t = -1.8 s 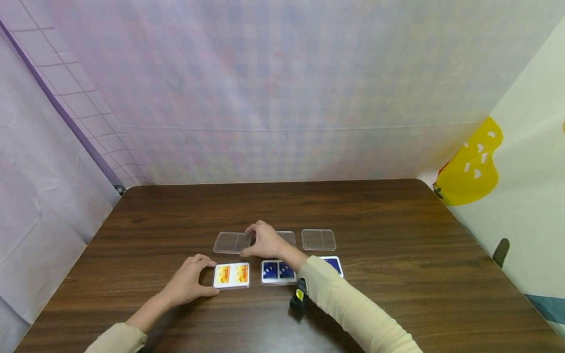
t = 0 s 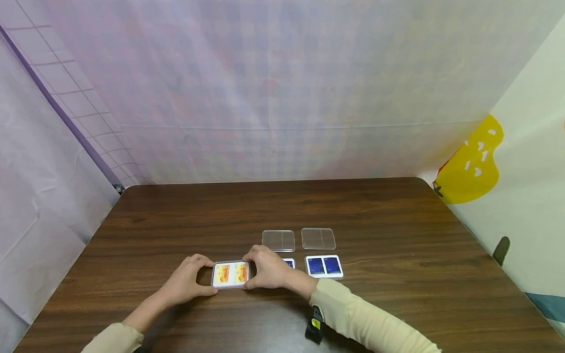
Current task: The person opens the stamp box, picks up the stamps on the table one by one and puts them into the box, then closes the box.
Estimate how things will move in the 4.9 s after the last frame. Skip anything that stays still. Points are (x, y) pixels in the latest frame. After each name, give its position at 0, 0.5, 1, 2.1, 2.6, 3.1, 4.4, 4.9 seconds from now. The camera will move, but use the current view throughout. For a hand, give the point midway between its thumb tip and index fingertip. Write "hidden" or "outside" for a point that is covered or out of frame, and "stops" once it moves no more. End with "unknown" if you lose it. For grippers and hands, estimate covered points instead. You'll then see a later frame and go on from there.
clear plastic box lid: (278, 240) (278, 240) (278, 240) (278, 241) (275, 239) (283, 249) (277, 269) (279, 269)
left hand: (227, 275) (227, 275) (235, 269) (273, 270) stops
right hand: (252, 272) (253, 273) (271, 246) (296, 239) (294, 239) (302, 249) (296, 269) (296, 267)

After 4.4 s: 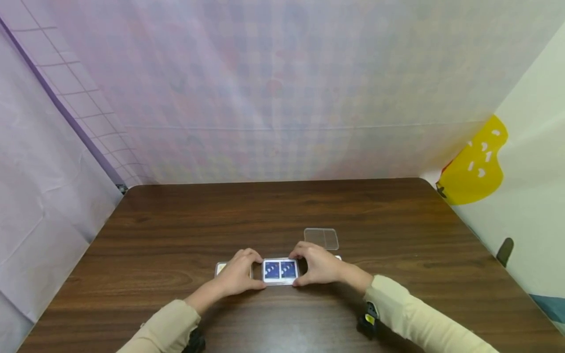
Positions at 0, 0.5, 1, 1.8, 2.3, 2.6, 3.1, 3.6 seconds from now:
clear plastic box lid: (321, 238) (321, 238) (321, 238) (324, 239) (326, 243) (329, 246) (327, 264) (328, 267)
left hand: (273, 270) (273, 270) (296, 260) (320, 267) stops
right hand: (298, 269) (299, 268) (325, 237) (339, 238) (342, 241) (346, 246) (344, 262) (344, 265)

